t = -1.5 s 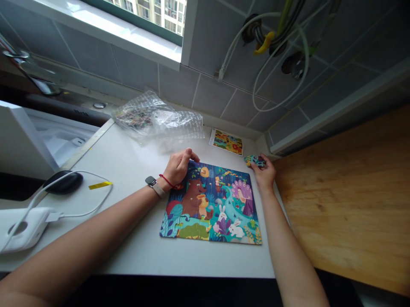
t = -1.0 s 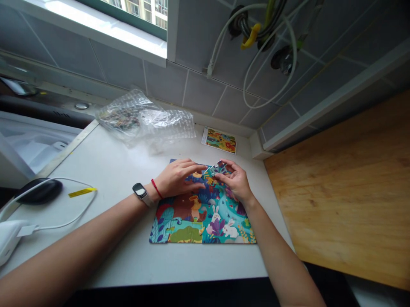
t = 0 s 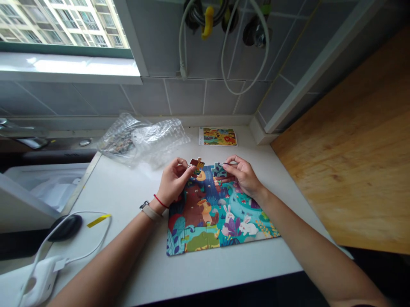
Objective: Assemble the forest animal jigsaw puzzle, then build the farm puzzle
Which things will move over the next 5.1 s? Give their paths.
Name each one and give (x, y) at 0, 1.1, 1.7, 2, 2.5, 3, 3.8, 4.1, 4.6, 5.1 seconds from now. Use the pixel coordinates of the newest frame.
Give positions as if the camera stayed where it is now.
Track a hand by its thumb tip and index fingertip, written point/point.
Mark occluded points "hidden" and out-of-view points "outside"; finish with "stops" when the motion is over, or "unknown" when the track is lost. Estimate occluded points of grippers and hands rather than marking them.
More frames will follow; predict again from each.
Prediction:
puzzle piece with yellow flower: (197, 165) (204, 171) (204, 171) (204, 173) (204, 171) (205, 173) (213, 182) (211, 178) (205, 217) (188, 232)
puzzle piece with teal leaves: (220, 171) (218, 172) (218, 173) (218, 174) (218, 172) (224, 170) (223, 173) (225, 179) (212, 194) (211, 192)
left hand: (197, 167)/(187, 170) (206, 176)/(195, 174) (207, 178)/(195, 175) (207, 179)/(195, 175) (207, 178)/(195, 175) (207, 177)/(197, 173) (220, 190)/(206, 187) (215, 180)/(199, 180) (207, 218)/(196, 216) (185, 231)/(184, 230)
right hand: (222, 166)/(227, 164) (219, 170)/(225, 167) (219, 170)/(224, 167) (219, 170)/(224, 167) (219, 170)/(224, 166) (226, 163)/(227, 166) (221, 169)/(219, 172) (224, 176)/(218, 172) (213, 193)/(212, 195) (212, 192)/(211, 194)

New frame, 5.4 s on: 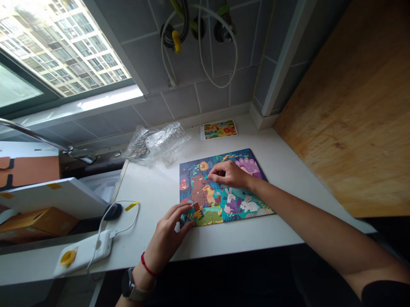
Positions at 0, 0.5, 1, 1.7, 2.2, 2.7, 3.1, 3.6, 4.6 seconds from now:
puzzle piece with yellow flower: (195, 211) (194, 213) (196, 220) (214, 213) stops
left hand: (192, 218)/(193, 208) (197, 224)/(192, 210) (193, 230)/(194, 226) (215, 222)/(212, 219) (213, 223)/(212, 220) (205, 225)/(212, 222) (204, 225)/(214, 220) (207, 229)/(216, 218) (184, 198)/(190, 194)
right hand: (208, 177)/(210, 180) (208, 176)/(210, 180) (208, 176)/(210, 181) (210, 198)/(211, 193) (211, 202)/(215, 198) (211, 202)/(214, 197) (211, 202)/(215, 197) (210, 207)/(215, 197) (223, 159)/(224, 161)

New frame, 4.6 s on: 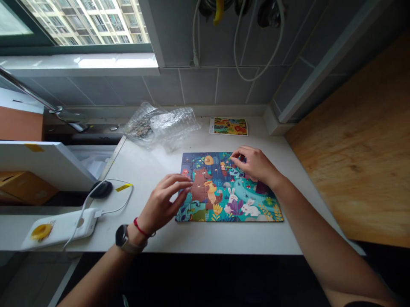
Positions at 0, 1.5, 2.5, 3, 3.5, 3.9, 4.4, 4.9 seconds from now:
left hand: (188, 190)/(195, 187) (182, 159)/(186, 161) (182, 160)/(187, 162) (182, 160)/(187, 162) (182, 160)/(187, 162) (182, 160)/(187, 162) (182, 160)/(187, 162) (179, 157)/(184, 157)
right hand: (233, 157)/(233, 159) (195, 222)/(191, 210) (198, 216)/(206, 199) (205, 214)/(197, 201) (198, 219)/(193, 209) (198, 218)/(193, 209) (202, 216)/(196, 210) (246, 189)/(245, 180)

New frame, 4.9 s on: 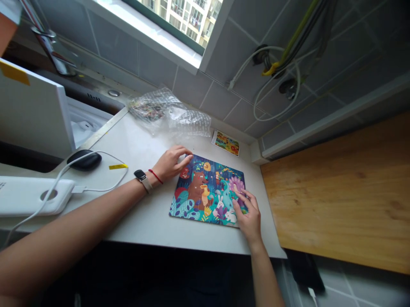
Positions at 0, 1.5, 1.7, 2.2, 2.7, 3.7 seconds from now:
left hand: (194, 157)/(193, 158) (180, 217)/(185, 193) (181, 214)/(183, 192) (184, 214)/(187, 192) (180, 220)/(190, 199) (190, 150)/(194, 157)
right hand: (235, 200)/(234, 192) (253, 233)/(250, 222) (253, 231)/(250, 221) (257, 231)/(253, 220) (256, 231)/(254, 222) (177, 101)/(172, 102)

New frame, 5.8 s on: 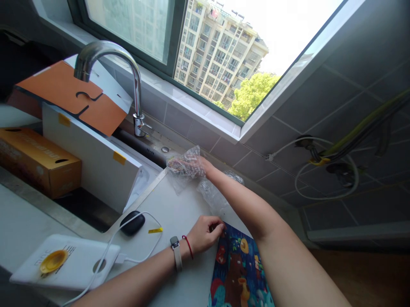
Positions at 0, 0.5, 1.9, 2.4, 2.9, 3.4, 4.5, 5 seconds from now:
large clear plastic bag: (186, 165) (181, 166) (223, 200) (226, 205) (218, 200) (221, 204) (201, 179) (200, 177)
stack of farm puzzle pieces: (186, 167) (183, 165) (220, 200) (225, 201) (230, 202) (272, 202) (290, 242) (291, 247)
left hand: (224, 227)/(226, 234) (224, 226)/(226, 234) (209, 204)/(213, 200) (213, 209)/(215, 203) (207, 203)/(206, 202) (199, 203)/(198, 203) (199, 199)/(185, 179) (199, 198)/(184, 178)
right hand: (187, 171)/(179, 160) (181, 168)/(174, 159) (221, 207)/(214, 192) unknown

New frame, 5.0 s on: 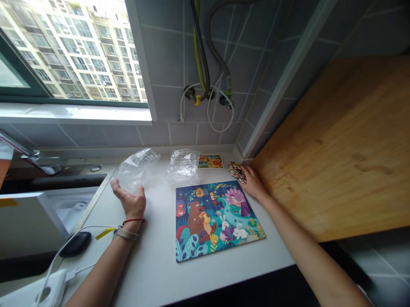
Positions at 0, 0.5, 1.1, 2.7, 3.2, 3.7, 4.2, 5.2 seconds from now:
handful of farm puzzle pieces: hidden hidden hidden (232, 168) (229, 165) (209, 209) (203, 208) (202, 207)
left hand: (143, 185)/(116, 179) (145, 185)/(120, 176) (204, 202)/(210, 193) (241, 166)/(238, 161) (228, 170)/(233, 164) (200, 227)/(213, 207) (193, 225)/(198, 205) (202, 216)/(200, 199)
right hand: (241, 180)/(239, 166) (238, 185)/(243, 171) (261, 171)/(254, 172) (262, 170)/(252, 175) (262, 170)/(252, 174) (257, 171)/(250, 176) (218, 207)/(212, 192) (208, 222)/(199, 197)

